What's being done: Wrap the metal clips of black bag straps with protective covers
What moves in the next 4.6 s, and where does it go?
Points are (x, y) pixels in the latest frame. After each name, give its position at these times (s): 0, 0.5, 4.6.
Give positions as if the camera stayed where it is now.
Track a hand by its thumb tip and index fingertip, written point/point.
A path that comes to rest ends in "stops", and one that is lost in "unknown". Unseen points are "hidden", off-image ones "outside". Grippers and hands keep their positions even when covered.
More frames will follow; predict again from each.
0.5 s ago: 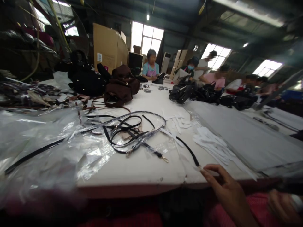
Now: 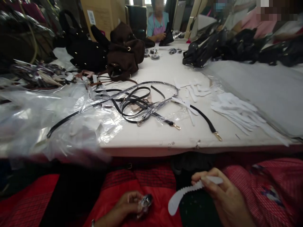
coiled black strap in clear plastic: (146, 202) (143, 212) (130, 212)
white protective cover strip: (189, 189) (175, 182) hidden
left hand: (143, 209)/(145, 204) (140, 224)/(141, 210) outside/(131, 197)
right hand: (203, 175)/(204, 181) (180, 181)/(180, 184) (133, 206)/(141, 208)

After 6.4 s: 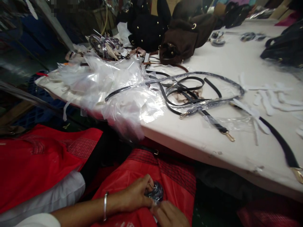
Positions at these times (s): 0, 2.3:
coiled black strap in clear plastic: (155, 193) (157, 205)
white protective cover strip: (154, 206) (161, 218)
left hand: (153, 206)/(153, 190) (158, 211)/(160, 216)
right hand: (157, 211)/(151, 212) (162, 209)/(164, 216)

